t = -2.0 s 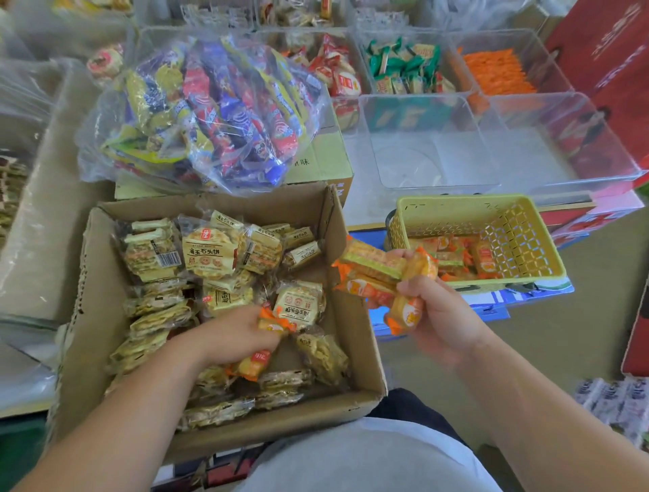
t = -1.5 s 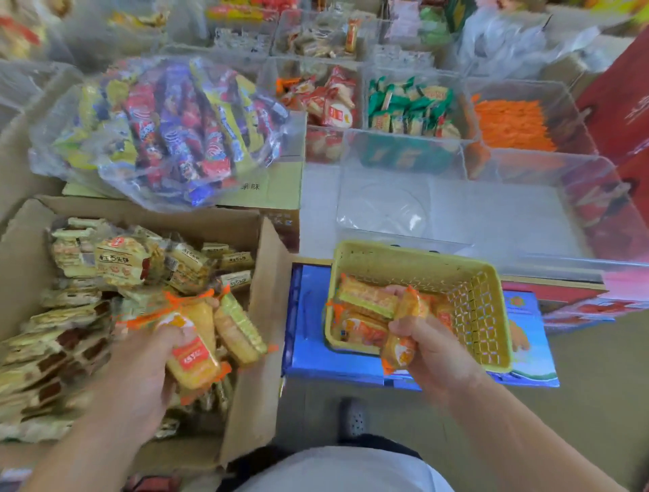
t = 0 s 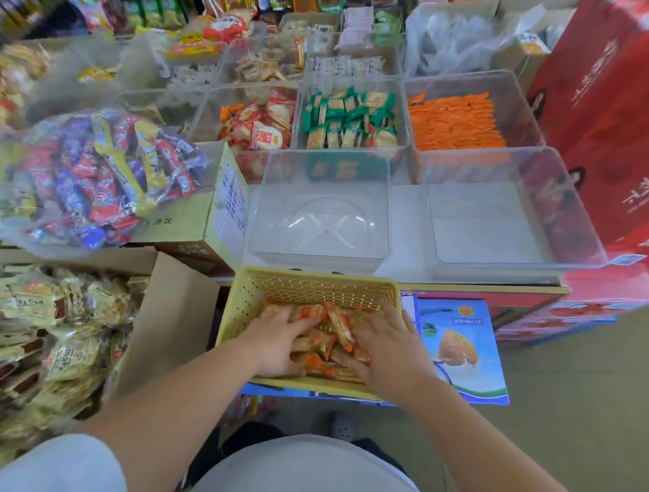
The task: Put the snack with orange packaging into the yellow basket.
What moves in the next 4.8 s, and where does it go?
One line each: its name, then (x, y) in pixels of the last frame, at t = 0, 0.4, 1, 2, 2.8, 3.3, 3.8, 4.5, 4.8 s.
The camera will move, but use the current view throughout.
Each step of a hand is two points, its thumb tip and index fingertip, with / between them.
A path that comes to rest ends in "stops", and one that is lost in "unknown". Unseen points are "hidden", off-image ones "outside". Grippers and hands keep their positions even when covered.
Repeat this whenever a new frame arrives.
bunch of orange-wrapped cakes: (309, 343) (263, 339) hidden hidden hidden hidden hidden hidden hidden
stack of yellow cracker packets: outside outside outside outside outside outside outside (19, 340) outside
left hand: (307, 374)/(320, 317) (212, 369)/(209, 341) outside outside outside outside outside outside outside
right hand: (341, 352)/(350, 325) (261, 361)/(269, 333) (6, 420)/(27, 389) (69, 433)/(92, 406) outside/(3, 386) outside/(1, 378) outside/(21, 386) (60, 342)/(91, 300) (23, 359)/(8, 314)

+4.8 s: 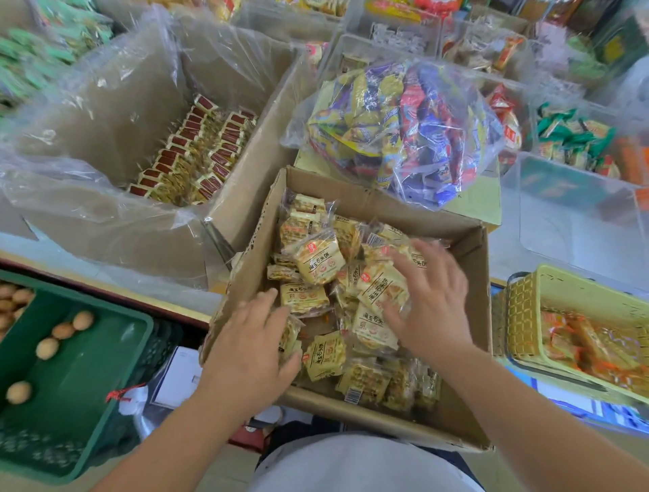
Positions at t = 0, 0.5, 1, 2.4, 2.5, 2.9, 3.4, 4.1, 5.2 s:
pair of orange-wrapped cakes: hidden hidden hidden (307, 329) (308, 330) (312, 333) (320, 308) (242, 276) (221, 286)
left hand: (298, 350)/(282, 315) (301, 333)/(281, 327) (291, 331)/(287, 312) (316, 335)/(305, 312) (318, 336)/(307, 316) (314, 343)/(313, 331) (321, 307)/(314, 296) (237, 278)/(222, 246) (215, 290)/(197, 267)
right hand: (384, 298)/(390, 252) (315, 319)/(283, 291) (351, 352)/(335, 323) (361, 288)/(367, 257) (361, 291)/(368, 258) (365, 307)/(369, 268) (385, 306)/(393, 265) (315, 346)/(317, 353) (257, 330)/(256, 336)

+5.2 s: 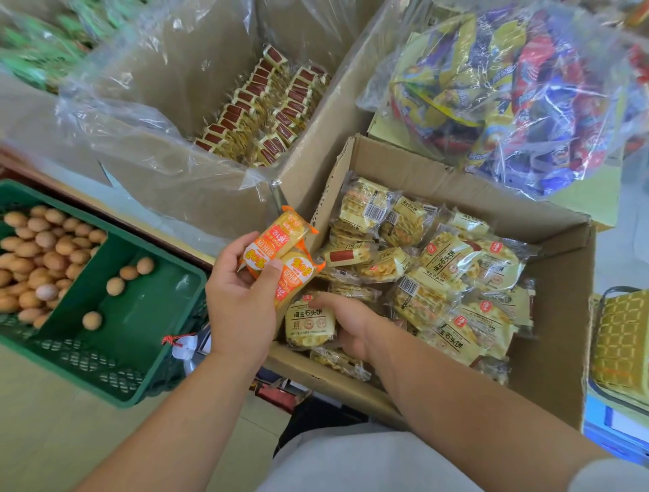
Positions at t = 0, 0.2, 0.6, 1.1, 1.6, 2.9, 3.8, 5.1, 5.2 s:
pair of orange-wrapped cakes: (282, 258) (281, 257) (281, 257) (281, 255) (296, 254) (392, 263) outside hidden hidden
single orange-wrapped cake: hidden hidden hidden (378, 272) (359, 192) (473, 326) outside hidden hidden
left hand: (276, 261)/(261, 234) (275, 259)/(259, 234) (276, 258)/(260, 233) (280, 258)/(262, 229) (292, 264)/(279, 231) (386, 269)/(382, 236) outside (459, 361)/(427, 311) (443, 374)/(421, 313)
right hand: (308, 305)/(305, 310) (304, 305)/(300, 305) (303, 299)/(296, 297) (368, 276)/(369, 259) (361, 207)/(367, 192) (462, 317)/(442, 299) outside (590, 374)/(581, 341) (553, 369)/(547, 340)

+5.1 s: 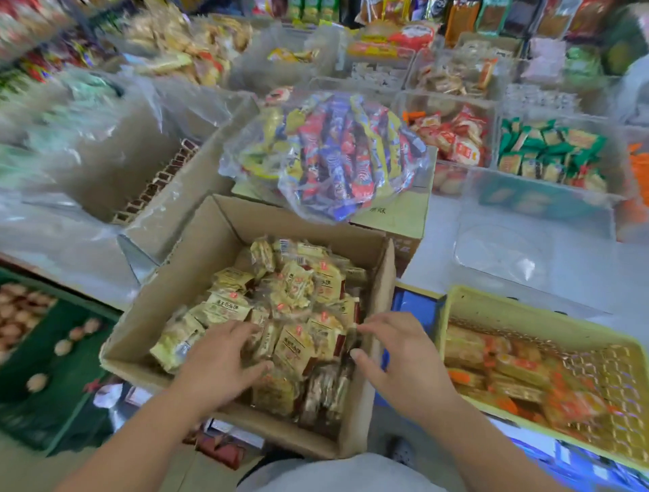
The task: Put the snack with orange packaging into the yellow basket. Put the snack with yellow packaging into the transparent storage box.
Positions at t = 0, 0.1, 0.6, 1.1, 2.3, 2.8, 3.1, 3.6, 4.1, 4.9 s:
yellow cracker packet: hidden hidden hidden hidden (429, 304) (553, 286) (574, 252) (538, 236) (488, 253) (543, 250)
yellow cracker packet: hidden hidden hidden hidden (379, 337) (465, 310) (471, 287) (471, 268) (466, 266) (462, 265)
yellow cracker packet: hidden hidden hidden (238, 343) (363, 342) (447, 327) (453, 301) (458, 277) stops
left hand: (275, 360)/(261, 323) (266, 374)/(262, 326) (263, 384)/(265, 372) (233, 353)/(219, 343) (380, 325)/(379, 316) (450, 308)/(426, 283) (459, 285)/(444, 272) (462, 260)/(446, 254) (459, 260)/(444, 253) (461, 266)/(442, 258)
right hand: (352, 353)/(356, 329) (325, 353)/(333, 331) (287, 334)/(323, 308) (279, 351)/(318, 313) (419, 309)/(412, 298) (536, 300)/(542, 295) (557, 270)/(560, 262) (524, 249)/(519, 235) (469, 260)/(464, 255) (496, 227)/(488, 233)

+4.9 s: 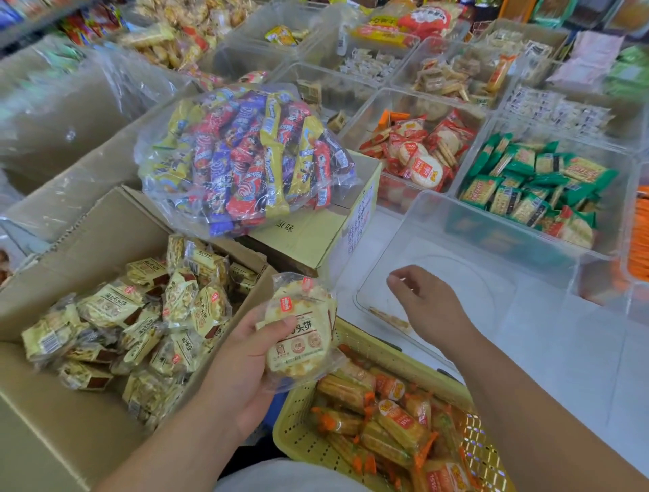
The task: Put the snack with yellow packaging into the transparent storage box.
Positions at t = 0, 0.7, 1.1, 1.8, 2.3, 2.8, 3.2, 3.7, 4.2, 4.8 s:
yellow cracker packet: (309, 320) (348, 342) (350, 366) (346, 355) (344, 350) (314, 329) (345, 340) (413, 298) (383, 305) (386, 309)
yellow cracker packet: (296, 335) (334, 333) (340, 319) (315, 302) (317, 300) (286, 277) (310, 289) (306, 290) (293, 313) (308, 314)
left hand: (296, 323)/(299, 304) (348, 344)/(341, 316) (332, 319)/(338, 309) (329, 329)/(322, 301) (331, 323)/(323, 291) (296, 296)/(291, 275) (322, 309)/(315, 282) (303, 297)/(309, 282) (290, 321)/(295, 305) (298, 314)/(303, 298)
right hand: (390, 276)/(385, 279) (373, 320)/(334, 325) (369, 359)/(345, 334) (372, 379)/(369, 386) (368, 376)/(372, 398) (394, 368)/(384, 365) (362, 379)/(365, 397) (430, 302)/(428, 291) (389, 305)/(387, 300) (390, 308)/(388, 303)

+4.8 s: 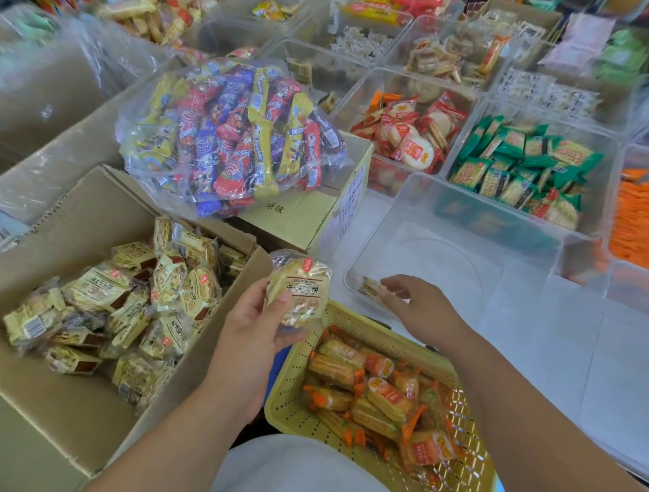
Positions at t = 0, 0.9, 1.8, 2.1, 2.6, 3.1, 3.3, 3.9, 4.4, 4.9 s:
yellow cracker packet: (299, 291) (421, 288) (381, 282) stops
yellow cracker packet: (98, 288) (98, 288) (98, 288) (98, 288) (98, 288) (98, 288) (98, 288) (84, 275) (123, 297) (109, 310)
left hand: (289, 291)/(294, 276) (366, 314)/(355, 265) (373, 315)/(349, 272) (370, 316)/(350, 270) (187, 337)/(179, 303) (68, 321)/(58, 276) (71, 329)/(74, 283) (68, 267)/(87, 262) (113, 289)/(107, 271) (95, 312)/(87, 247)
right hand: (381, 287)/(379, 283) (453, 282)/(439, 279) (397, 286)/(386, 278) (386, 290)/(387, 274) (226, 308)/(234, 291) (123, 352)/(168, 335) (136, 356)/(176, 345) (149, 349)/(169, 349) (147, 349)/(175, 328) (180, 297)/(207, 260)

